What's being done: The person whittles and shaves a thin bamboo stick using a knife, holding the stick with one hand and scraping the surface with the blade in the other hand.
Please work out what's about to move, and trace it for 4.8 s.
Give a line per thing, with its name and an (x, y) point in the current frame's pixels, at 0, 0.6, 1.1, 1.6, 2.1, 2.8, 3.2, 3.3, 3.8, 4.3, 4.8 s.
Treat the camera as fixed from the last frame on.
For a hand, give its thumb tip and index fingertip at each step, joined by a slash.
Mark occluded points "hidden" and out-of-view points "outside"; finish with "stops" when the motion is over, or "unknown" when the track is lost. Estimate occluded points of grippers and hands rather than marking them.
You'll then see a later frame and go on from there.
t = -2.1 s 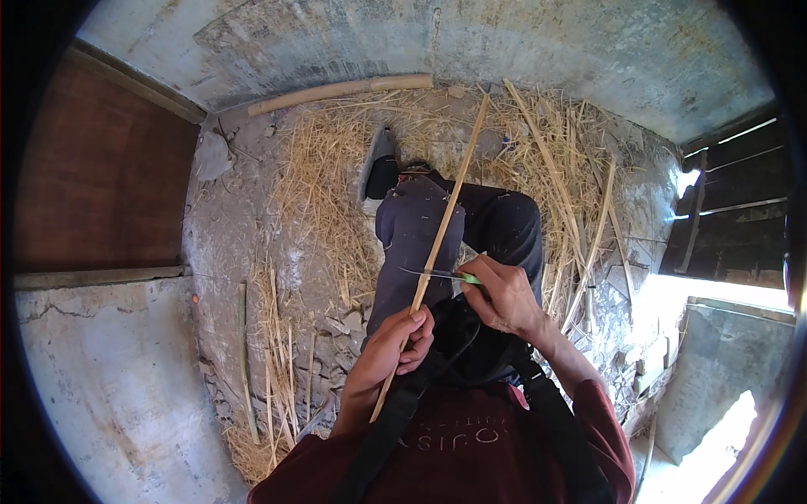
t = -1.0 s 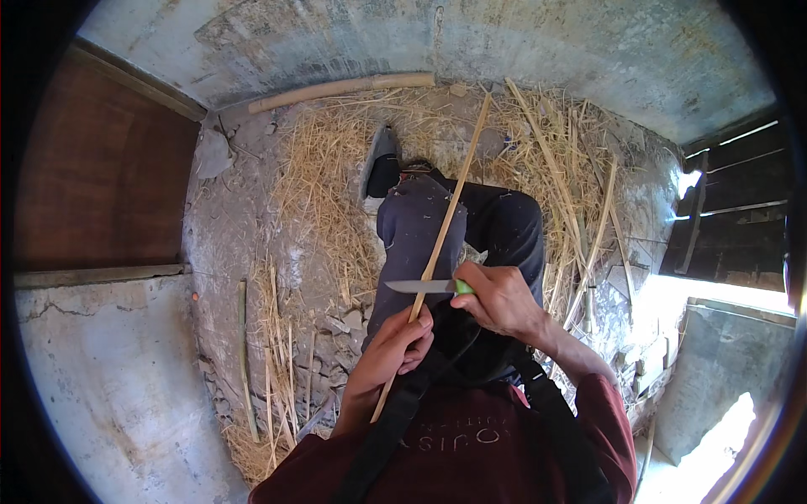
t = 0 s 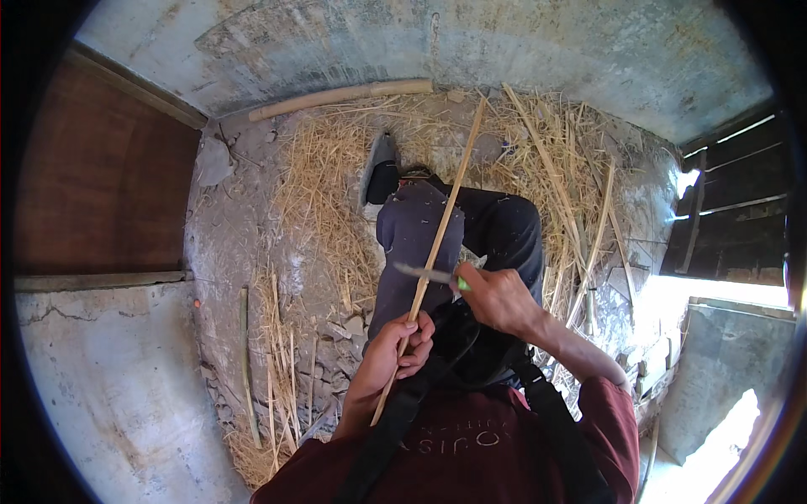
thin bamboo stick: (434, 252) (436, 254) (435, 253) (438, 257) (442, 257) (438, 251) (447, 252) (451, 249) (384, 252) (318, 292) (272, 328)
knife with green handle: (446, 278) (452, 266) (450, 296) (453, 269) (455, 306) (467, 301) (462, 262) (474, 260) (555, 254) (562, 287) (561, 310)
left hand: (414, 317)/(424, 336) (412, 318)/(422, 339) (414, 326)/(417, 341) (421, 327)/(418, 337) (422, 327)/(423, 338) (424, 325)/(423, 336) (426, 329)/(430, 337) (425, 330)/(428, 337) (383, 332)/(387, 339) (339, 355)/(343, 362) (304, 379)/(313, 384)
right hand: (466, 293)/(464, 284) (472, 281)/(468, 269) (465, 295)/(462, 283) (472, 286)/(465, 272) (471, 290)/(464, 281) (481, 279)/(471, 266) (481, 272)/(474, 263) (479, 265)/(478, 259) (540, 258)/(533, 268) (543, 293)/(537, 298) (538, 318)/(533, 321)

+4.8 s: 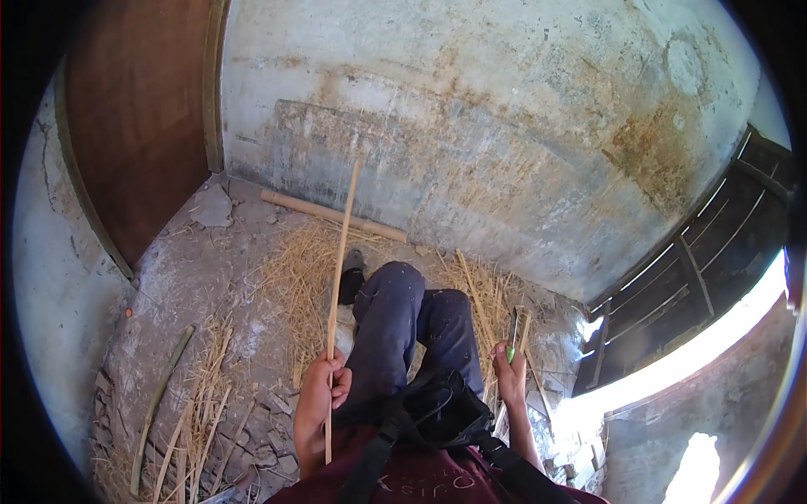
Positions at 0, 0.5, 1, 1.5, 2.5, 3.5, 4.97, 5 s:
thin bamboo stick: (334, 302) (289, 317) (292, 326) (306, 324) (358, 330) (454, 343) (477, 363) (479, 362)
knife with green handle: (513, 340) (511, 346) (517, 353) (516, 358) (517, 370) (481, 376) (511, 331) (514, 329)
left hand: (335, 359)/(338, 368) (297, 362)/(302, 368) (299, 371)/(302, 377) (310, 370)/(314, 375) (352, 378)/(353, 384) (434, 397)/(434, 410) (450, 420)/(447, 430) (450, 420)/(446, 430)
right hand: (500, 345)/(494, 356) (499, 349)/(491, 361) (504, 356)/(498, 365) (505, 360)/(498, 369) (508, 373)/(499, 381) (491, 387)/(495, 375) (500, 350)/(505, 350) (503, 347)/(507, 347)

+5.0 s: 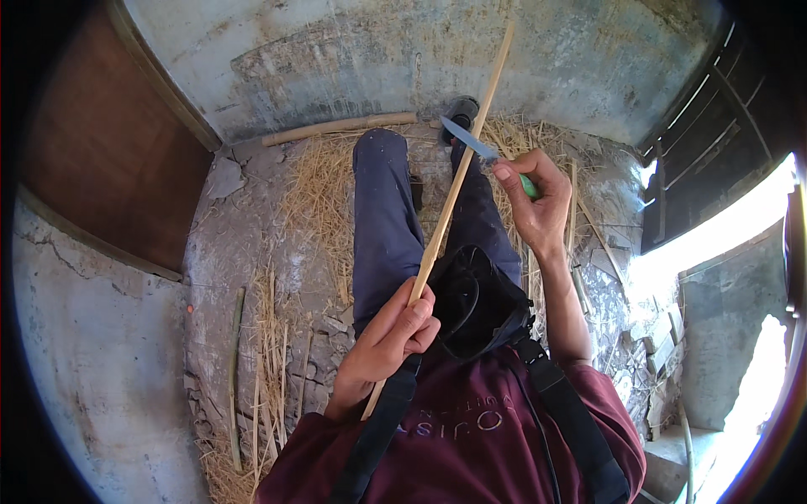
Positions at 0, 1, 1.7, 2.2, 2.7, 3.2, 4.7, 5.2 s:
thin bamboo stick: (448, 209) (440, 185) (449, 196) (454, 186) (437, 191) (443, 187) (450, 175) (480, 165)
knife with green handle: (489, 155) (433, 221) (473, 157) (441, 219) (446, 160) (499, 100) (538, 144) (547, 170)
left hand: (424, 297)/(429, 311) (422, 253)/(438, 267) (431, 268)/(434, 289) (436, 267)/(440, 281) (427, 267)/(428, 281) (423, 277)/(424, 293) (427, 264)/(433, 280) (457, 261)/(451, 271)
right hand: (482, 183)/(491, 183) (440, 237)/(453, 227) (477, 171)/(490, 172) (449, 227)/(465, 222) (449, 171)/(469, 174) (496, 117)/(503, 118) (549, 137)/(543, 141) (543, 175)/(550, 155)

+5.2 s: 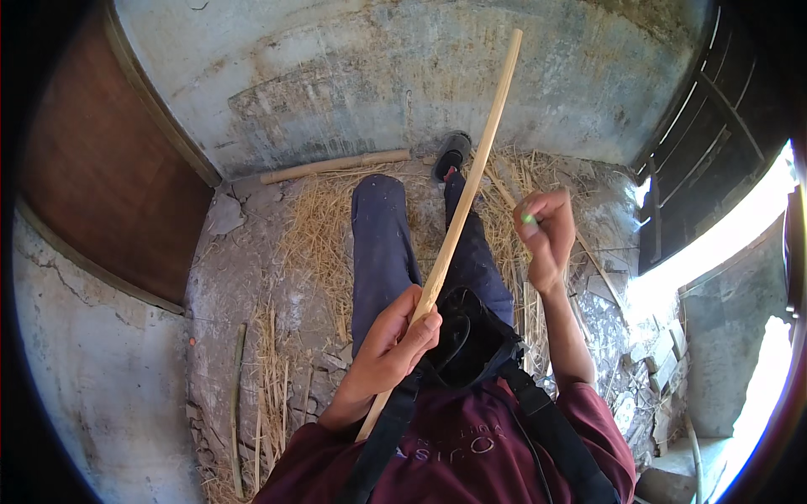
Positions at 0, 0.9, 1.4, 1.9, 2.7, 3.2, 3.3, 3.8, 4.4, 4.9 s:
thin bamboo stick: (458, 223) (464, 236) (467, 238) (464, 237) (466, 239) (457, 236) (455, 235) (461, 237) (445, 232) (446, 236)
knife with green handle: (527, 219) (458, 292) (457, 291) (467, 260) (487, 210) (492, 173) (475, 203) (495, 160) (536, 135) (457, 232)
left hand: (436, 316)/(431, 324) (442, 325)/(441, 330) (437, 324)/(437, 338) (437, 323)/(433, 334) (437, 325)/(433, 337) (434, 323)/(430, 336) (433, 320)/(428, 335) (437, 321)/(432, 333) (432, 312)/(429, 324) (417, 306)/(412, 328)
right hand: (523, 225)/(530, 205) (465, 285)/(452, 259) (447, 277)/(455, 263) (466, 259)/(454, 241) (479, 217)/(470, 208) (480, 178)/(474, 174) (476, 188)/(471, 187) (490, 152)/(493, 156) (530, 131)/(537, 120) (463, 243)/(474, 230)

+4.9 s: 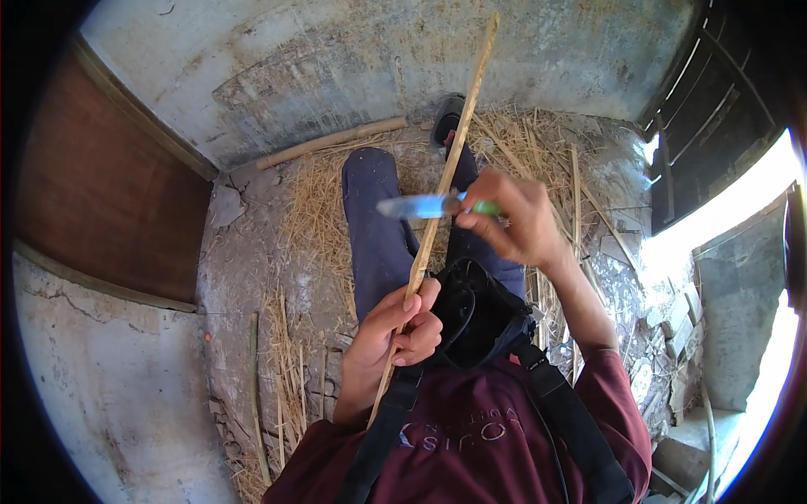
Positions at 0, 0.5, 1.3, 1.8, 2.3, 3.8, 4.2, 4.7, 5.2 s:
knife with green handle: (449, 205) (436, 204) (418, 243) (422, 232) (428, 232) (418, 261) (417, 268) (451, 183) (489, 112)
left hand: (409, 294)/(408, 317) (394, 293)/(389, 327) (390, 318)/(394, 331) (384, 294)/(403, 322) (391, 284)/(414, 316) (419, 300)/(426, 301) (422, 300)/(429, 293) (420, 298)/(423, 306) (425, 299)/(425, 308)
right hand: (457, 218)/(468, 202) (441, 230)/(454, 217) (428, 263)/(444, 248) (436, 249)/(449, 237) (439, 239)/(453, 229) (426, 281)/(442, 265) (426, 287)/(446, 274) (453, 203)/(466, 201) (492, 121)/(501, 124)

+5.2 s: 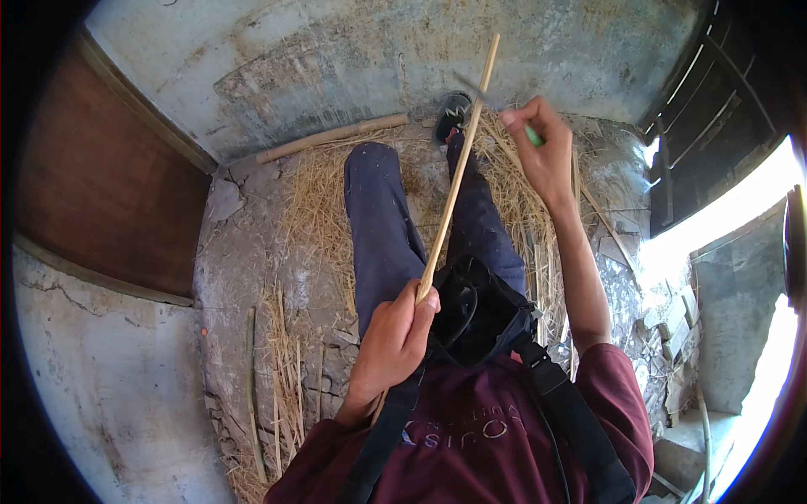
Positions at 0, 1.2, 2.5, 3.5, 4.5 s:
thin bamboo stick: (446, 219) (454, 231) (438, 213) (413, 225) (376, 173)
knife with green handle: (499, 111) (520, 96) (453, 216) (450, 128) (568, 168)
left hand: (432, 293)/(431, 303) (437, 298)/(427, 304) (416, 285)/(415, 317) (405, 282)/(406, 309) (380, 195)/(387, 215)
right hand: (502, 119)/(510, 123) (520, 104)/(529, 108) (457, 235)/(467, 229) (453, 135)/(462, 136) (564, 172)/(569, 164)

